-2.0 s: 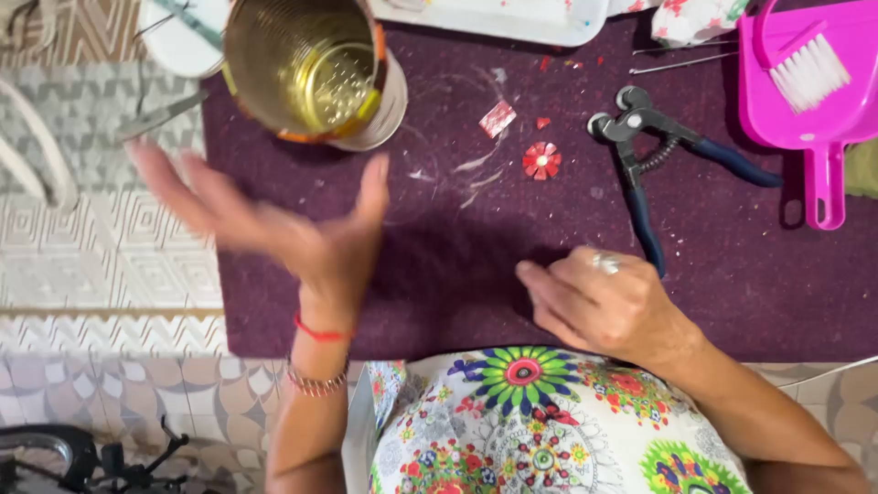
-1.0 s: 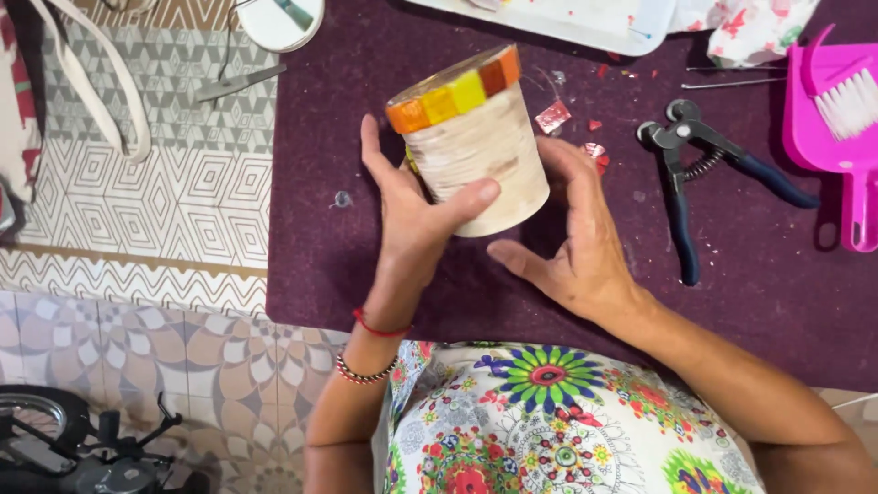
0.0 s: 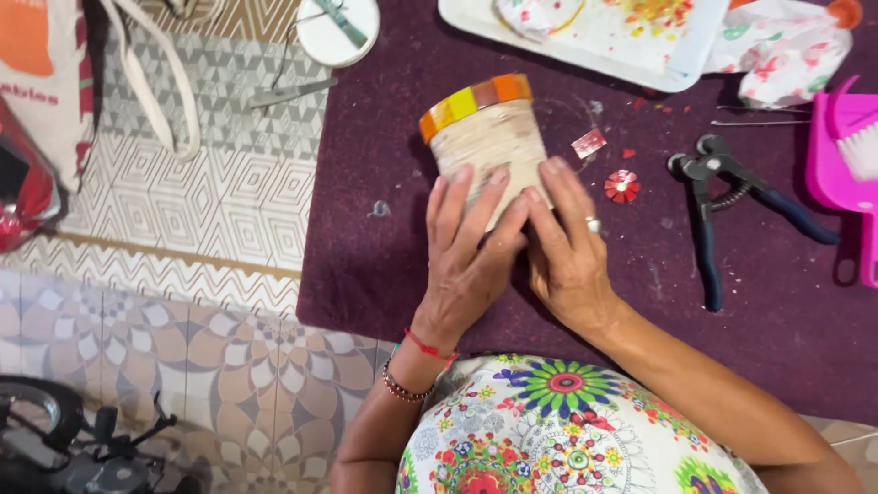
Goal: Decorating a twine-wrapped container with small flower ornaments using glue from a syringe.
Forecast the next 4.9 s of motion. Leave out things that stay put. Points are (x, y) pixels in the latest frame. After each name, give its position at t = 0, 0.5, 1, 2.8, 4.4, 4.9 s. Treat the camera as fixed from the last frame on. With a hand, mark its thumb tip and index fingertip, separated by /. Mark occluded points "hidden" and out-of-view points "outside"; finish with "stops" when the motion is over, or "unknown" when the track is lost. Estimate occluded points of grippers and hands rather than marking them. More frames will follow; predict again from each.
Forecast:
cream can with orange and yellow mosaic rim: (487, 148) (479, 148) (491, 132) (500, 124) stops
white-lidded Tessere tub: hidden hidden hidden (475, 47) (381, 114) (381, 114)
left hand: (532, 238)/(531, 204) (485, 235)/(505, 205) (475, 213)/(499, 177) (580, 51)/outside unknown
right hand: (528, 227)/(524, 192) (541, 232)/(510, 199) (556, 205)/(520, 179) (601, 148)/(693, 45) unknown

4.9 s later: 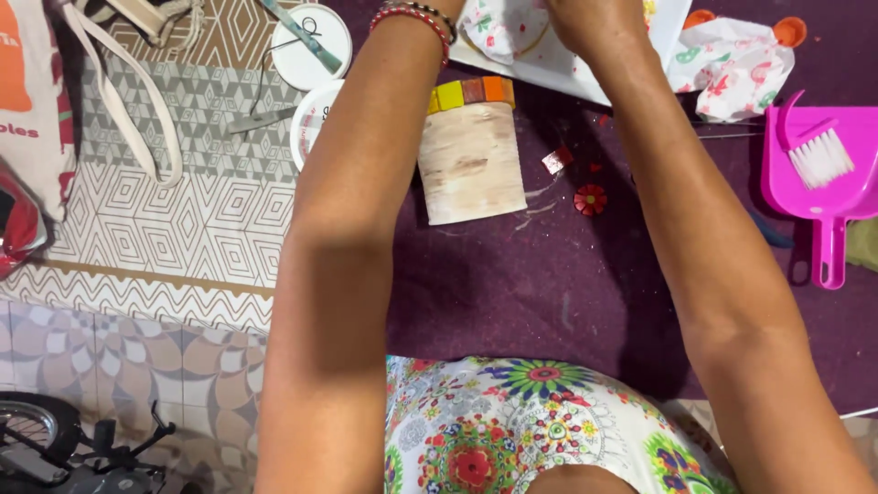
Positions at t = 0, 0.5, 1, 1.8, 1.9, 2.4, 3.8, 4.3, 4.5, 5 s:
cream can with orange and yellow mosaic rim: (471, 151) (471, 151) (471, 151) (471, 151) (471, 151) (453, 147) (455, 148) (446, 145) stops
clear plastic syringe: hidden hidden (570, 68) (640, 97) (598, 122) (490, 127) (559, 191) (486, 104) (484, 105) (496, 101)

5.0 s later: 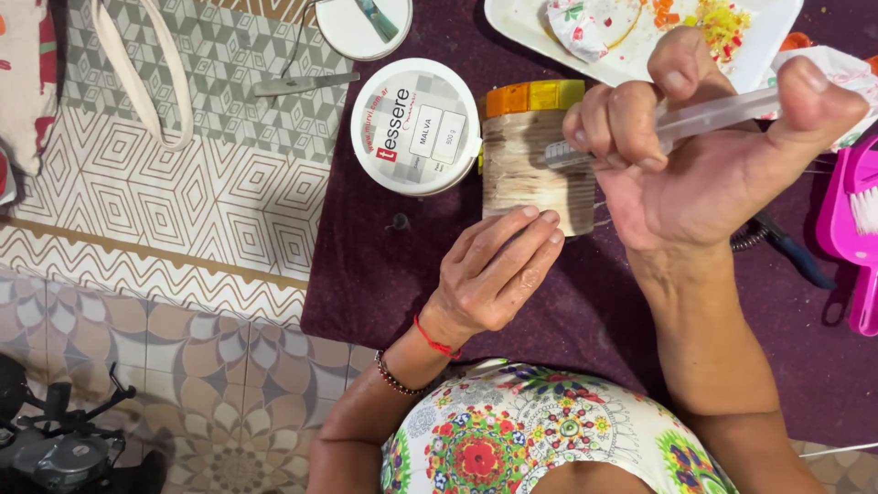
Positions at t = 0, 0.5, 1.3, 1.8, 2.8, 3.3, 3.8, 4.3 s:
cream can with orange and yellow mosaic rim: (538, 158) (539, 160) (538, 160) (539, 160) (566, 145) stops
clear plastic syringe: (665, 130) (651, 121) (649, 132) (649, 133) (691, 158) (575, 211) (644, 149) (604, 139)
left hand: (551, 246)/(560, 235) (550, 249)/(560, 237) (549, 240)/(554, 228) (546, 241)/(554, 228) (562, 278)/(583, 238) (612, 238)/(596, 206) (679, 184)/(667, 150) (625, 163)/(617, 130)
right hand: (807, 81)/(681, 103) (741, 64)/(675, 82) (717, 77)/(671, 95) (736, 72)/(685, 91) outside/(755, 210) (607, 251)/(609, 227) (632, 223)/(605, 259) (617, 238)/(608, 274)

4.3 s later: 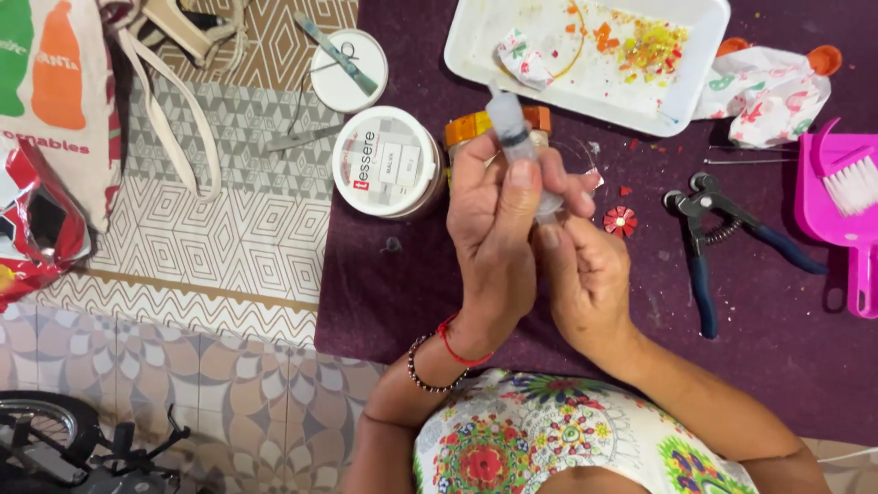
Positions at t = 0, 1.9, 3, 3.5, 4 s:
clear plastic syringe: (519, 148) outside hidden hidden (588, 87)
left hand: (522, 164)/(524, 139) outside outside outside (608, 118)/(595, 78)
right hand: (551, 230)/(553, 265) (644, 1)/outside unknown

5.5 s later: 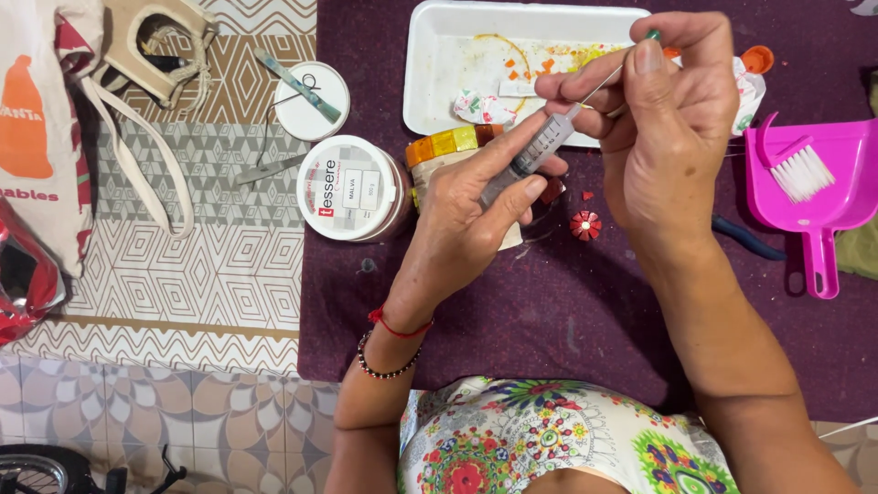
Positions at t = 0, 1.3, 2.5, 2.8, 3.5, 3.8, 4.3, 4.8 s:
clear plastic syringe: (530, 155) (533, 157) (522, 154) (520, 153) (523, 146) (463, 131) (444, 133) (579, 185)
needle with green hub: (617, 69) (595, 90) (567, 108) (566, 106) (607, 47) (579, 62) (561, 75) (543, 88)
left hand: (541, 184)/(548, 110) (536, 181)/(547, 123) (526, 167)/(530, 111) (522, 167)/(527, 111) (515, 161)/(521, 111) (487, 152)/(468, 103) (443, 146)/(464, 124) (574, 305)/(578, 253)
right hand: (643, 44)/(647, 37) (624, 50)/(604, 70) (582, 83)/(572, 88) (582, 78)/(570, 87) (643, 6)/(639, 27) (596, 54)/(589, 45) (558, 81)/(556, 50) (595, 184)/(574, 156)

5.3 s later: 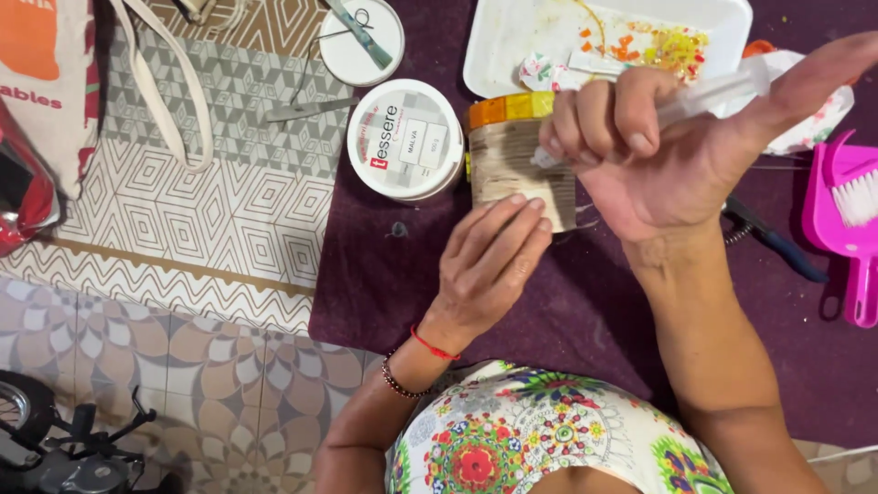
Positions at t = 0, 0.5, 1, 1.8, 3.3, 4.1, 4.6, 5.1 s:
cream can with orange and yellow mosaic rim: (521, 162) (524, 162) (525, 160) (524, 163) (576, 165) stops
clear plastic syringe: (658, 114) (622, 114) (624, 113) (632, 111) (718, 172) (757, 190) stops
left hand: (541, 233)/(549, 224) (554, 236)/(566, 225) (551, 239)/(566, 224) (553, 239)/(567, 224) (592, 148)/(629, 131) (603, 275)/(623, 259) (601, 276)/(620, 262) (603, 280)/(619, 265)
right hand: (828, 107)/(646, 153) (704, 53)/(620, 100) (685, 45)/(617, 80) (687, 47)/(631, 85) (698, 126)/(695, 123) (668, 227)/(642, 210) (651, 221)/(667, 231) (638, 222)/(657, 230)

